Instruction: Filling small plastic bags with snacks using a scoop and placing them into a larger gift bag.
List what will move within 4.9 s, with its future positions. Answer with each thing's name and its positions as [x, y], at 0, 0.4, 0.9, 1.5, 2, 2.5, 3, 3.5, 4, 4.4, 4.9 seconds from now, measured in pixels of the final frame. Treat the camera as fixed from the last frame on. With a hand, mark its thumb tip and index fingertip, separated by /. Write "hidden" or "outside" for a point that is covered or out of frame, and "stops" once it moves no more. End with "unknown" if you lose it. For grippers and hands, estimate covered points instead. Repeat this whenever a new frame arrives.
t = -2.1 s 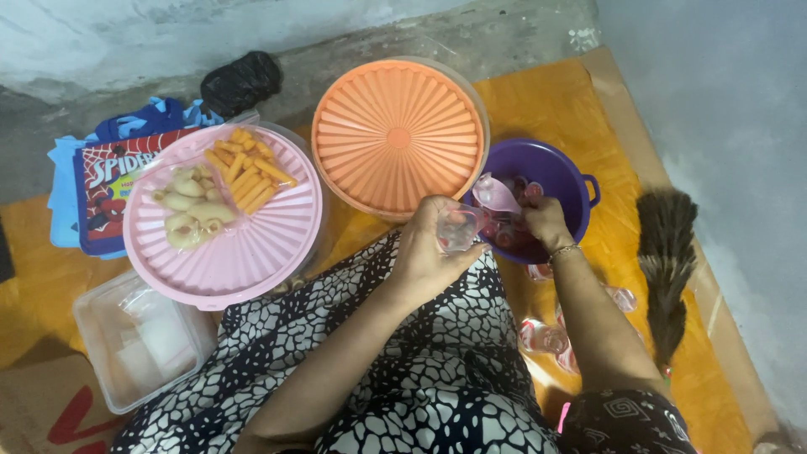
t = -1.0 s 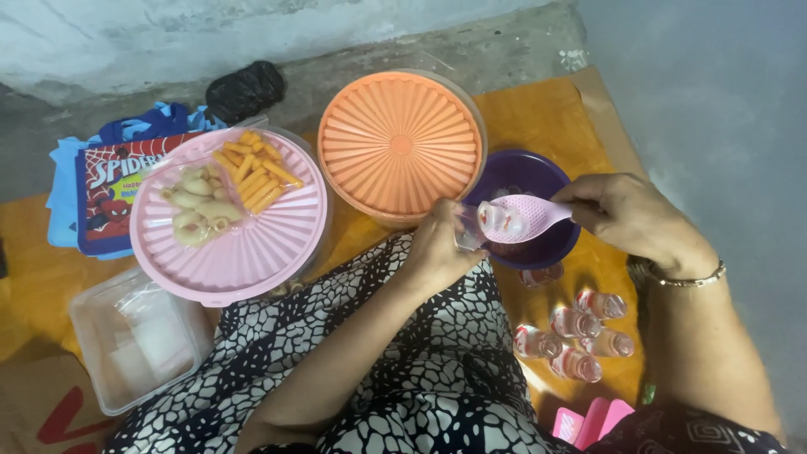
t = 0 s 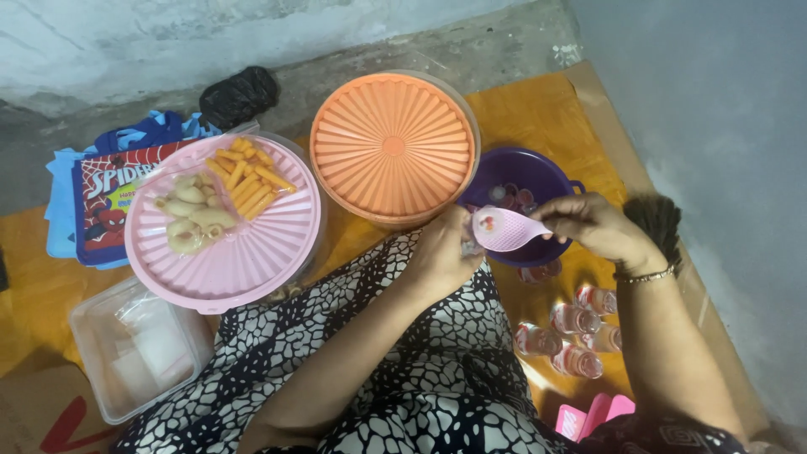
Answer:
pink plastic scoop: [522, 230] [577, 195] [543, 209] [514, 226] [517, 224] [514, 231] [546, 213] [529, 191] [501, 192] [520, 176] [486, 199]
small clear bag for jelly cups: [472, 238] [463, 229] [448, 227] [451, 232] [457, 235] [458, 237] [472, 233] [473, 223] [451, 210] [453, 212] [427, 209]
small red jelly cup: [487, 224] hidden hidden hidden hidden hidden hidden hidden hidden [449, 257] [439, 241]
small red jelly cup: hidden hidden hidden [493, 223] [498, 216] [487, 228] [511, 210] [458, 192] [441, 185] [451, 199] [416, 202]
left hand: [482, 255]/[472, 228] [480, 246]/[465, 210] [468, 244]/[450, 209] [469, 250]/[457, 218] [473, 253]/[461, 223] [477, 255]/[465, 224] [484, 255]/[470, 218] [493, 237]/[472, 193] [470, 220]/[445, 184] [474, 215]/[455, 179] [456, 189]/[405, 157]
right hand: [548, 225]/[532, 218] [592, 209]/[587, 204] [549, 215]/[546, 212] [528, 228]/[520, 222] [534, 229]/[530, 222] [531, 235]/[526, 230] [570, 214]/[557, 207] [549, 198]/[543, 192] [526, 201]/[514, 195] [551, 195]/[543, 184] [441, 226]/[444, 219]

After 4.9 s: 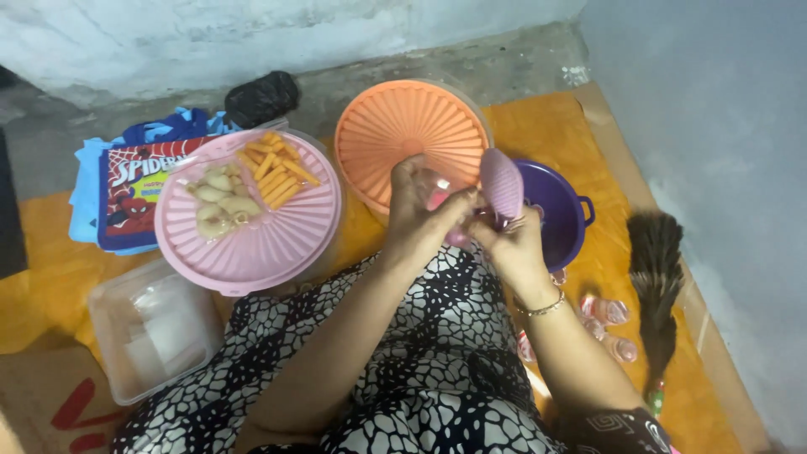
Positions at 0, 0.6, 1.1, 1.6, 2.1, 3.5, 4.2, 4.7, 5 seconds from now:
pink plastic scoop: [504, 198] [513, 190] [446, 206] [414, 235] [416, 244] [400, 225] [364, 236] [359, 230] [363, 212]
small clear bag for jelly cups: [448, 206] [427, 237] [402, 250] [400, 273] [404, 279] [365, 258] [345, 265] [339, 261] [334, 257]
small red jelly cup: [458, 236] [430, 275] [393, 291] [408, 287] [413, 296] hidden hidden hidden hidden
small red jelly cup: [438, 198] [421, 231] [391, 237] [393, 253] [395, 268] hidden hidden hidden hidden
left hand: [478, 186]/[428, 156] [424, 271]/[431, 237] [409, 276]/[404, 245] [387, 256]/[397, 253] [410, 286]/[407, 254] [356, 258]/[353, 239] [340, 259]/[339, 246] [324, 252]/[325, 238] [308, 254]/[313, 242]
right hand: [460, 222]/[464, 215] [457, 241]/[462, 191] [423, 215]/[431, 225] [409, 253]/[407, 241] [411, 254]/[402, 251] [373, 234]/[383, 242] [341, 245]/[351, 251] [338, 262]/[342, 241] [327, 239]/[331, 234]

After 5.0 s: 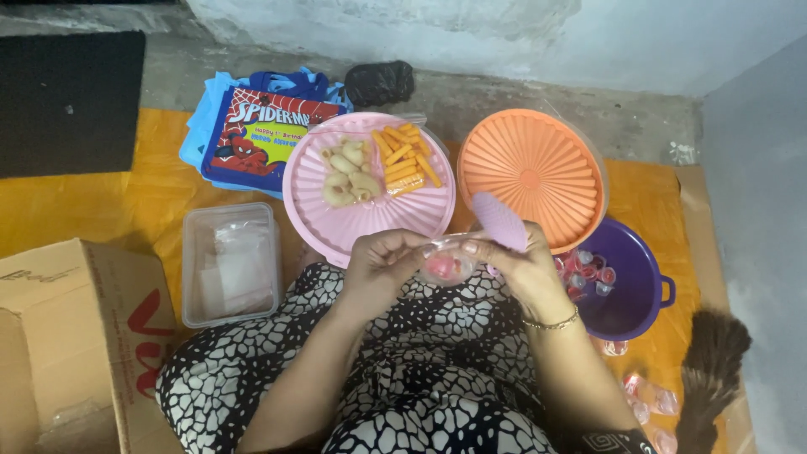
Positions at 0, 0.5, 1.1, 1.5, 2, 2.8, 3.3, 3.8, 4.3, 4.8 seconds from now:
pink plastic scoop: [502, 231] [481, 225] [485, 232] [443, 257] [447, 249] [462, 224] [571, 183] [568, 186] [570, 179] [570, 179]
small clear bag for jelly cups: [446, 261] [427, 262] [435, 271] [437, 300] [425, 287] [411, 252] [384, 238] stops
clear rectangular plastic tub: [232, 264] [232, 264] [232, 264] [232, 264] [232, 264] [232, 264] [232, 264] [232, 264] [240, 261] [251, 267]
small red jelly cup: hidden hidden [428, 304] [425, 314] [415, 305] [414, 275] [401, 250] stops
small red jelly cup: hidden hidden [421, 274] hidden hidden [401, 256] [374, 232] stops
left hand: [432, 251]/[440, 242] [432, 258]/[435, 249] [446, 291]/[448, 274] [449, 304]/[444, 281] [433, 287]/[435, 265] [395, 225]/[406, 254] [335, 195]/[325, 185] [246, 180]/[230, 189] [293, 218]/[259, 199] [226, 167]/[199, 164]
right hand: [458, 244]/[461, 241] [440, 240]/[446, 239] [449, 265]/[450, 234] [431, 264]/[431, 264] [437, 257]/[434, 251] [446, 229]/[454, 232] [561, 205]/[568, 185] [544, 196]/[547, 187] [502, 170]/[505, 165] [502, 167]/[501, 164]

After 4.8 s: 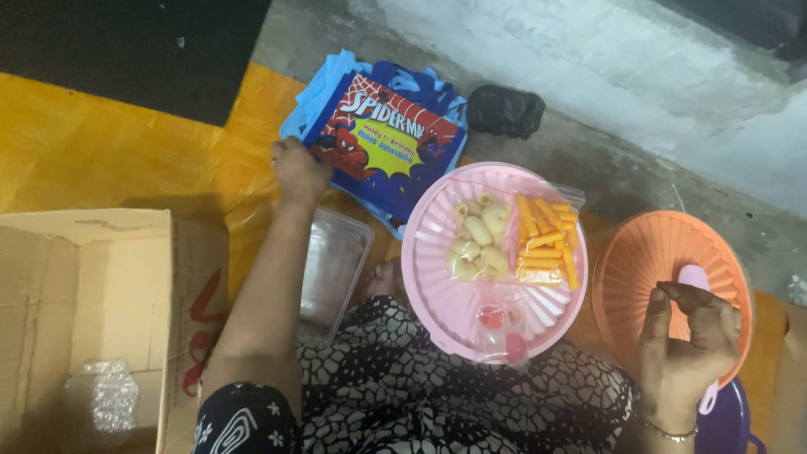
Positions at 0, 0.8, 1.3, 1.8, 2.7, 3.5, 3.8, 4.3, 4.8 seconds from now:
blue Spider-Man gift bag: [385, 143] [382, 137] [317, 118] [432, 389] [457, 414] [463, 442] outside [466, 444] [446, 430]
left hand: [324, 157]/[296, 145] [320, 133]/[305, 132] [186, 104]/[197, 98] [313, 275]/[326, 258] [401, 377]/[399, 345] [421, 366]/[425, 343] [420, 362]/[426, 334] [420, 395]/[405, 363] [434, 366]/[425, 362]
right hand: [664, 292]/[663, 286] [649, 285]/[648, 282] [652, 312]/[649, 305] outside/[516, 422] [464, 418]/[464, 414] [530, 378]/[542, 345] outside/[451, 442] [569, 396]/[569, 376] [441, 434]/[449, 386]

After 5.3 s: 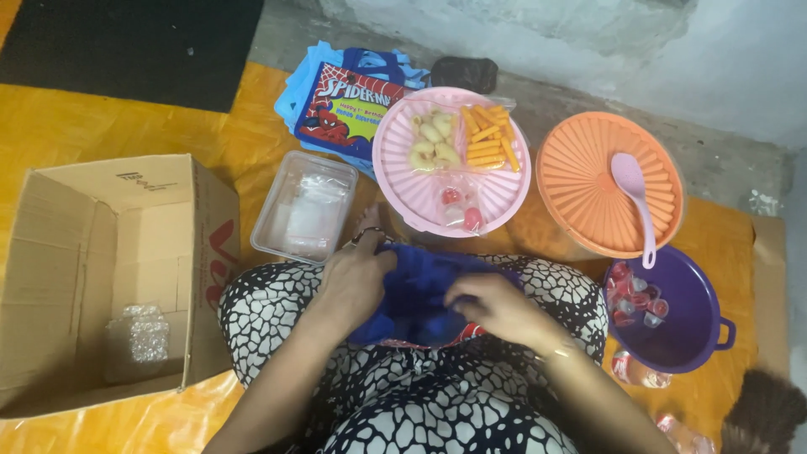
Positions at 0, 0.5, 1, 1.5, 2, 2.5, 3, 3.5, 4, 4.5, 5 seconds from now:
blue Spider-Man gift bag: [422, 299] [449, 294] [453, 305] [443, 306] [461, 302] [446, 302] [436, 312] [416, 299] [416, 295] [420, 292] [413, 304]
left hand: [383, 262]/[389, 269] [379, 308]/[365, 216] [424, 319]/[421, 246] [399, 308]/[421, 257] [411, 345]/[449, 260] [407, 314]/[409, 246] [426, 292]/[436, 232] [406, 265]/[399, 266] [407, 252]/[404, 239] [361, 252]/[361, 223] [381, 238]/[381, 219]
right hand: [456, 306]/[447, 304] [573, 344]/[580, 354] [475, 318]/[465, 300] [475, 306]/[469, 310] [444, 227]/[439, 231] [452, 273]/[449, 264] [434, 286]/[432, 277] [421, 328]/[420, 336] [411, 323]/[404, 308] [550, 335]/[557, 313] [504, 376]/[503, 334]

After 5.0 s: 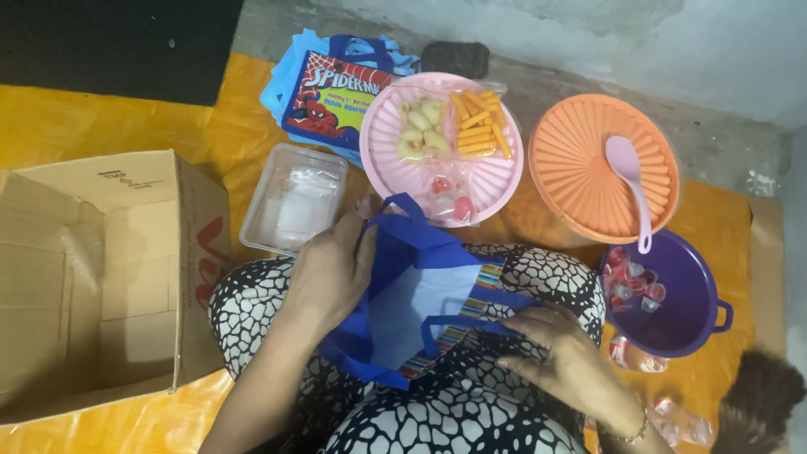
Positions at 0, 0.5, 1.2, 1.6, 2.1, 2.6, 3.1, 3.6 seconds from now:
small clear bag for jelly cups: [450, 193] [450, 193] [450, 193] [443, 191] [460, 200] [424, 254] [401, 250] [386, 247]
blue Spider-Man gift bag: [406, 296] [385, 282] [358, 269] [362, 274] [362, 272] [359, 278] [364, 284] [358, 271]
small red jelly cup: [441, 185] [441, 185] [441, 185] [440, 187] [454, 198] hidden hidden hidden
left hand: [371, 230]/[371, 210] [367, 234]/[348, 240] [329, 235]/[311, 205] [312, 243]/[337, 243] [318, 242]/[334, 212] [341, 250]/[348, 206] [370, 264]/[376, 218] [327, 254]/[330, 199]
right hand: [500, 367]/[499, 325] [448, 334]/[436, 323] [400, 264]/[400, 264] [441, 186]/[458, 161] [452, 201]/[457, 165] [450, 239]/[448, 231] [386, 250]/[381, 240] [397, 267]/[411, 263]

